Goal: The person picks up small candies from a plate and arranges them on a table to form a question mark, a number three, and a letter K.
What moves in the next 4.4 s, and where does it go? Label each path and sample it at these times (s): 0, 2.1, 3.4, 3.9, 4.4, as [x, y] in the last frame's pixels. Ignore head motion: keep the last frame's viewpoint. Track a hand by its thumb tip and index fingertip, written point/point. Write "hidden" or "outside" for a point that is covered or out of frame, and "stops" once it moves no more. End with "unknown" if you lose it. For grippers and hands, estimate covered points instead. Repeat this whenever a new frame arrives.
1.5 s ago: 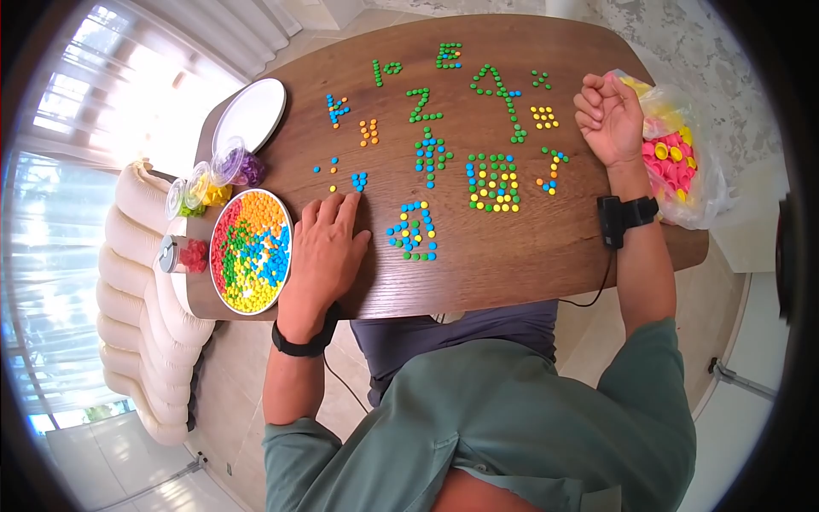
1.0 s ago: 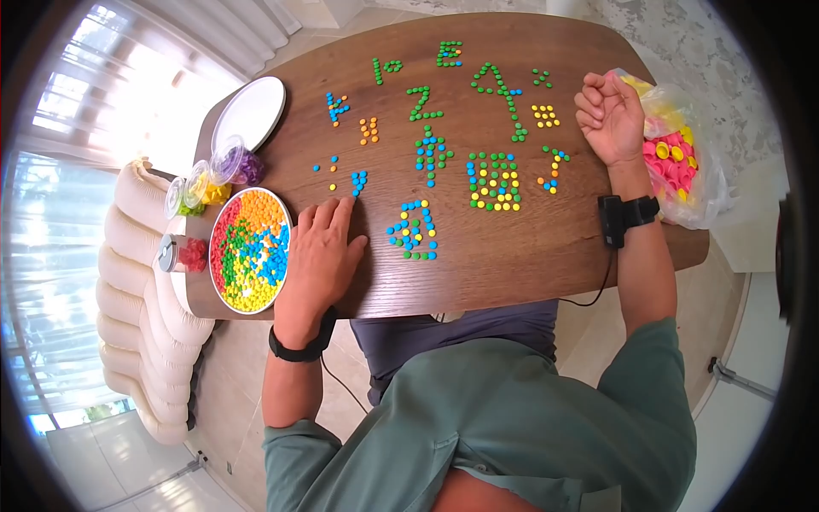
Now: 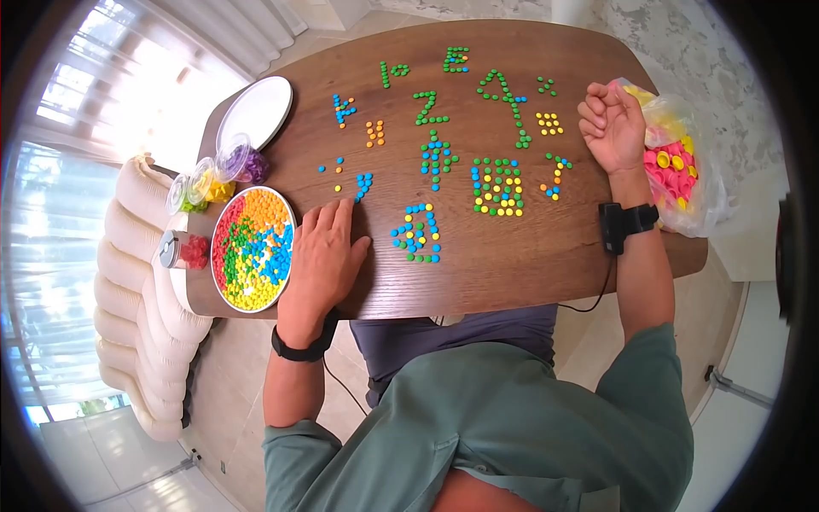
left hand: [360, 242]/[347, 200] [372, 216]/[361, 176] stops

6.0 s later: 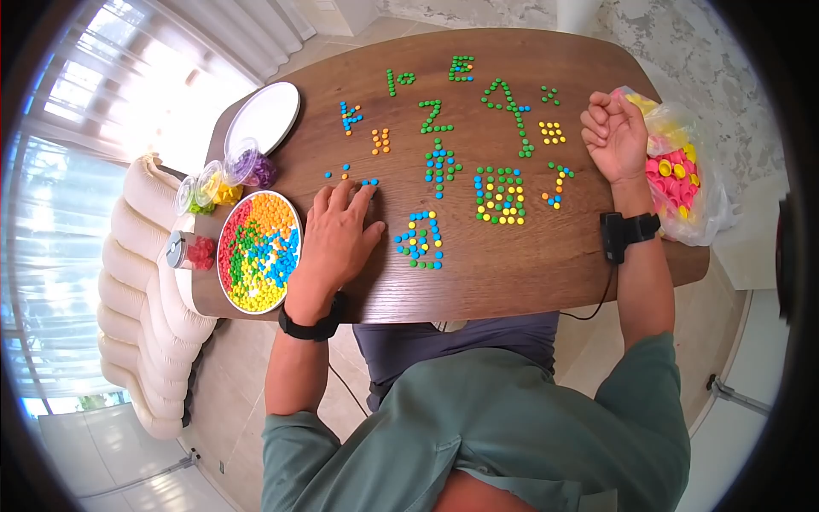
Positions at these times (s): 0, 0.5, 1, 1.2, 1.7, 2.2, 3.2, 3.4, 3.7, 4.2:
left hand: [375, 226]/[368, 186] [370, 225]/[359, 186] [371, 226]/[360, 188] [369, 226]/[358, 188] [359, 238]/[348, 204] [175, 271]/[184, 268] [189, 270]/[198, 281] [189, 270]/[197, 281] [188, 272]/[195, 281] [161, 279]/[158, 266]

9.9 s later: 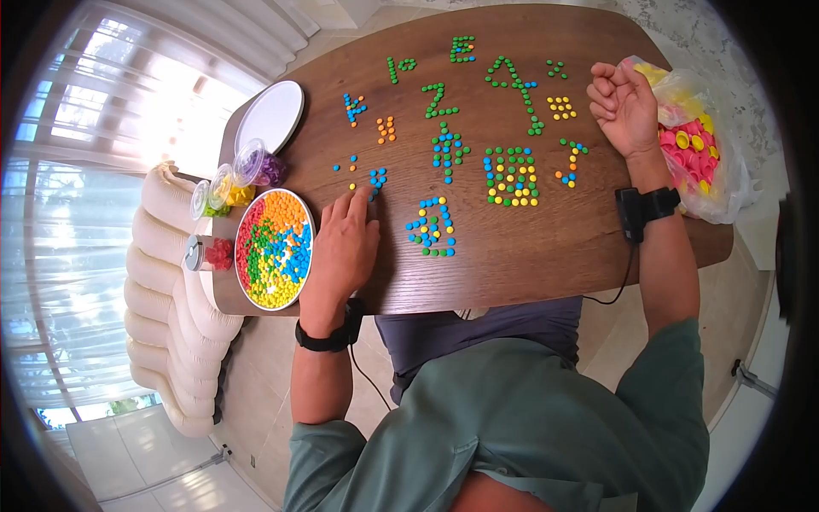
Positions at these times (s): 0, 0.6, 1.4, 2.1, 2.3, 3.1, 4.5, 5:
left hand: [371, 225]/[367, 189] [371, 230]/[365, 195] [373, 247]/[364, 218] [370, 215]/[361, 185] [370, 214]/[363, 182] [371, 208]/[362, 178] [378, 205]/[374, 171] [377, 208]/[374, 173]

